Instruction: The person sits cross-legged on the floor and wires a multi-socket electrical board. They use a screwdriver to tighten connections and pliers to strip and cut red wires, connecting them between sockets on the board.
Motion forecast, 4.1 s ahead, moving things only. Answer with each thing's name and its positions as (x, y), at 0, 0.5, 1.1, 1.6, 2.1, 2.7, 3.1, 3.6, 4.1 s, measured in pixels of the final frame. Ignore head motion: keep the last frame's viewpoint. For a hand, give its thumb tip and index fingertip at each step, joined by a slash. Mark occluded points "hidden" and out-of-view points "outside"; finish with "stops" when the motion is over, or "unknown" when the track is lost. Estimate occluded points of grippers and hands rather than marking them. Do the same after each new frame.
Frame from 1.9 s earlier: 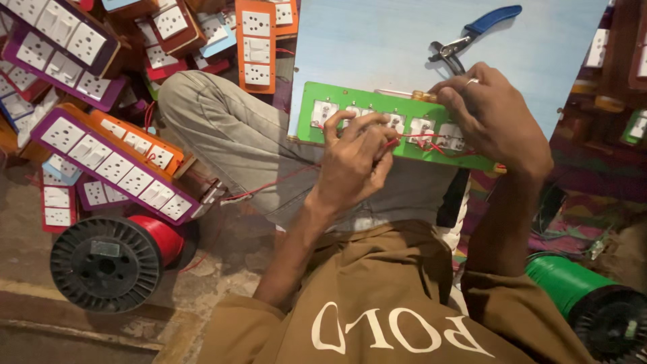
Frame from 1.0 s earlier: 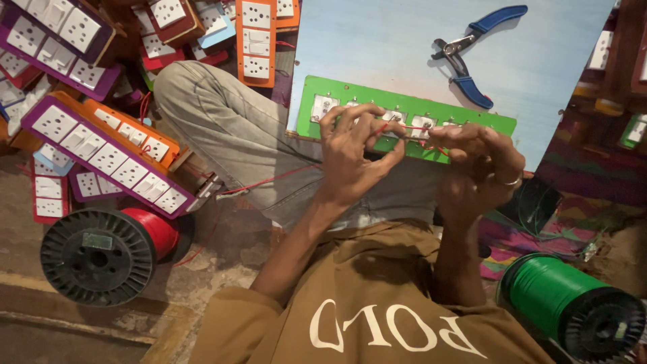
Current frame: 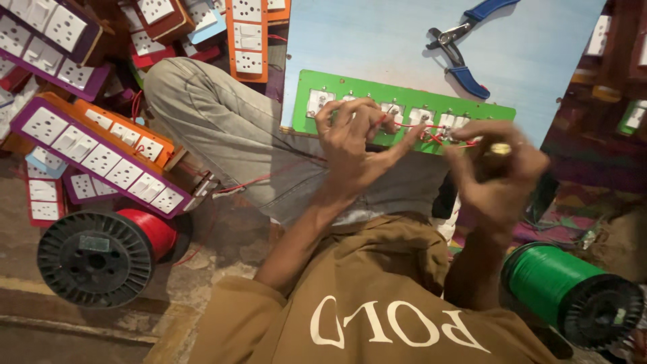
yellow-handled screwdriver: (483, 146) (435, 163) (432, 162) (435, 156) (438, 153) (449, 139) (437, 136) (437, 143) (431, 144)
left hand: (412, 128)/(386, 127) (378, 127)/(383, 120) (384, 146)/(384, 129) (382, 141)/(383, 127) (377, 147)/(392, 120) (403, 139)/(393, 121) (391, 141)/(400, 122) (382, 148)/(402, 115) (386, 139)/(399, 122)
right hand: (450, 141)/(466, 130) (410, 138)/(418, 131) (406, 139)/(413, 132) (409, 129)/(415, 124) (406, 131)/(412, 122) (472, 149)/(493, 136) (417, 135)/(447, 128) (424, 144)/(446, 130) (431, 145)/(444, 129)

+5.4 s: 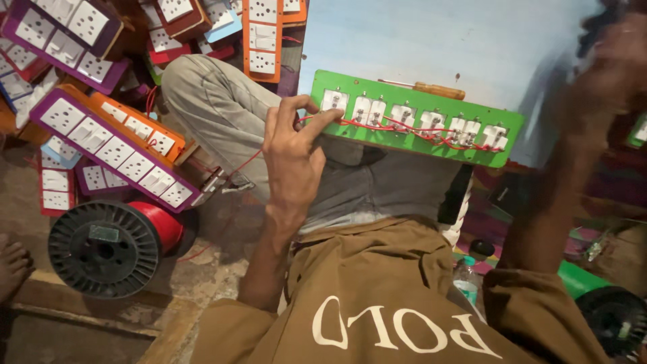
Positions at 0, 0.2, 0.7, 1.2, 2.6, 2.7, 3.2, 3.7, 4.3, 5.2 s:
yellow-handled screwdriver: (427, 89) (427, 89) (427, 89) (427, 89) (427, 89) (427, 89) (427, 89) (465, 102) (390, 116) (432, 131)
blue-handled pliers: (598, 30) (603, 111) (345, 164) (363, 188) (430, 170) (428, 168) (471, 23) (460, 14) stops
red wire: (339, 120) (339, 120) (335, 125) (347, 144) (394, 127) (396, 128) (343, 130) (337, 128) (331, 123) (337, 136)
left hand: (315, 146)/(339, 109) (319, 143)/(337, 108) (328, 131)/(320, 120) (343, 157)/(341, 141) (413, 166)/(386, 144) (418, 153)/(387, 137) (344, 114)/(324, 113) (353, 124)/(330, 118) (340, 124)/(328, 109) (356, 99)/(326, 110)
right hand: (564, 33)/outside (621, 142)/(574, 80) (333, 178)/(331, 158) (351, 193)/(357, 157) (419, 180)/(436, 149) (418, 184)/(431, 158) (445, 88)/(458, 64) (424, 90)/(528, 40) (351, 131)/(379, 103) (386, 143)/(402, 118)

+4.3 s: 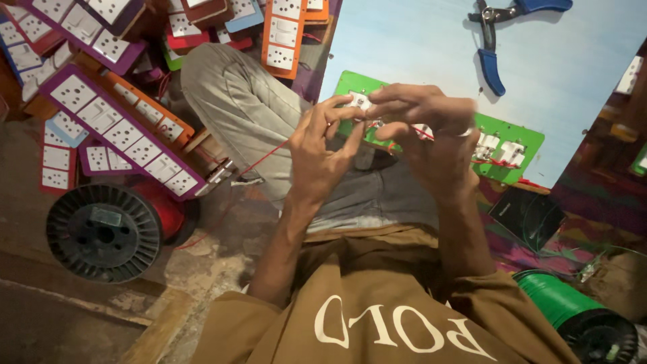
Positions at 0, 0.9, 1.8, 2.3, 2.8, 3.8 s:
yellow-handled screwdriver: (420, 117) (460, 136) (395, 155) (391, 149) (390, 146) (394, 120)
red wire: (354, 121) (359, 134) (359, 120) (360, 120) stops
left hand: (362, 123)/(353, 106) (381, 99)/(350, 108) (345, 126)/(346, 112) (339, 138)/(352, 115) (348, 124)/(362, 110) (368, 123)/(360, 102)
right hand: (378, 130)/(410, 104) (411, 144)/(430, 120) (375, 131)/(380, 120) (375, 124)/(380, 116) (377, 126)/(383, 120) (396, 121)/(414, 113)

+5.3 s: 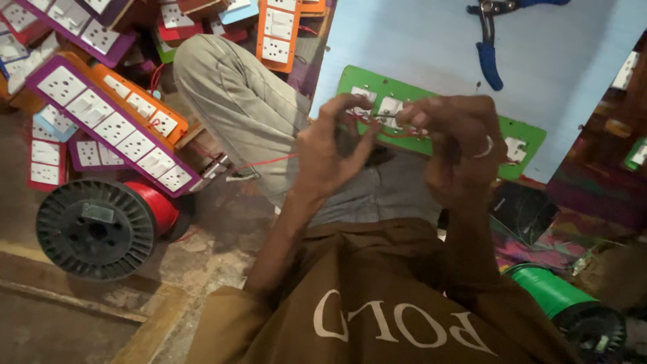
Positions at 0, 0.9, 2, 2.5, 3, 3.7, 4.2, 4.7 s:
yellow-handled screwdriver: (409, 119) (401, 134) (468, 150) hidden hidden hidden hidden (451, 71)
blue-handled pliers: (495, 17) (495, 17) (495, 17) (495, 17) (495, 17) (495, 17) (495, 17) (511, 14)
red wire: (359, 118) (355, 122) (431, 148) (299, 199) (313, 232) (472, 137) (493, 31) (469, 36)
left hand: (375, 126)/(353, 96) (372, 127)/(347, 99) (427, 171)/(416, 151) (107, 234)/(94, 229) (114, 206)/(103, 188) (282, 218)/(301, 172) (499, 166)/(508, 144) (474, 146)/(478, 130)
right hand: (432, 121)/(425, 106) (397, 134)/(379, 132) (446, 138)/(442, 141) (355, 191)/(343, 198) (415, 202)/(417, 205) (536, 169)/(511, 177) (519, 52)/(531, 38) (504, 42)/outside

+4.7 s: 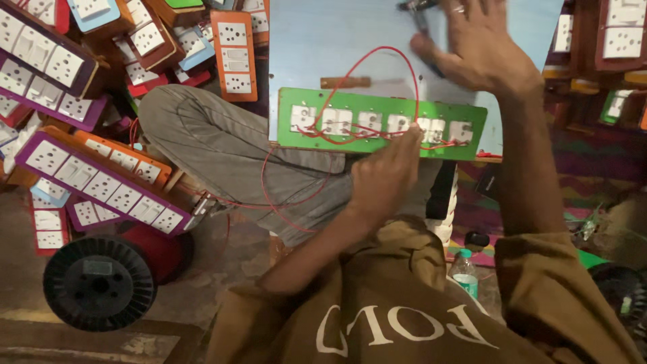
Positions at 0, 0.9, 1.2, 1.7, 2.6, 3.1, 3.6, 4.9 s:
yellow-handled screwdriver: (356, 82) (356, 82) (356, 82) (356, 82) (356, 82) (483, 76) (491, 87) (470, 138)
blue-handled pliers: (425, 15) (441, 188) (450, 197) (478, 181) (437, 54) (403, 27) stops
red wire: (382, 48) (408, 13) (413, 37) (368, 80) (336, 24) (358, 32) (369, 25) (353, 28)
left hand: (416, 145)/(415, 131) (416, 157)/(401, 124) (424, 166)/(436, 144) (457, 160)/(462, 144) (399, 145)/(397, 131) (395, 152)/(404, 134) (403, 151)/(407, 144) (426, 143)/(419, 133)
right hand: (418, 45)/outside (416, 191)/(425, 156) (432, 195)/(439, 178) (453, 171)/(476, 140) (416, 89)/(436, 46) (471, 76)/(488, 55) (480, 87)/(501, 75) (460, 126)/(508, 119)

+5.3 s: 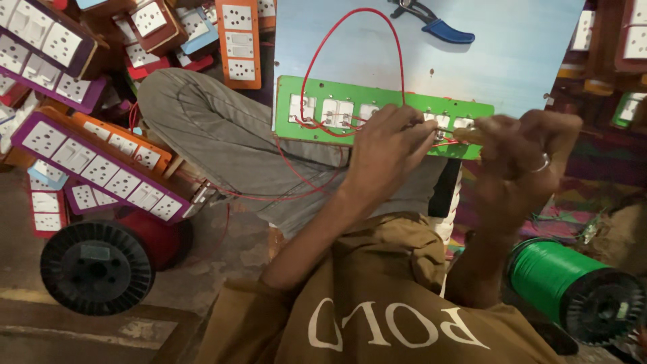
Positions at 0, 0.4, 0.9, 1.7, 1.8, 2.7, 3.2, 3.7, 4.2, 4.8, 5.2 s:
green socket board: (384, 117) (381, 117) (383, 116) (381, 115) (383, 119) (381, 190) (368, 208) (359, 229) (354, 234) (358, 219) (364, 211)
yellow-handled screwdriver: (473, 136) (473, 136) (470, 137) (465, 150) (493, 84) (421, 88) stops
red wire: (364, 10) (360, 9) (362, 6) (357, 5) (366, 9) (472, 221) (408, 286) (354, 294) (352, 306) (374, 281) (381, 284)
left hand: (431, 136)/(431, 125) (430, 135)/(429, 125) (431, 137)/(433, 123) (438, 137)/(433, 112) (438, 152)/(428, 125) (330, 161)/(398, 159) (320, 219)/(363, 192) (313, 241)/(347, 202) (314, 237)/(337, 201) (325, 240)/(333, 206) (319, 228)/(333, 199)
right hand: (487, 130)/(486, 121) (487, 139)/(500, 114) (475, 135)/(491, 119) (548, 150)/(523, 139) (531, 112)/(539, 95) (505, 297)/(485, 290) (539, 335)/(513, 345) outside outside (529, 351)/(507, 331) (495, 341)/(486, 304)

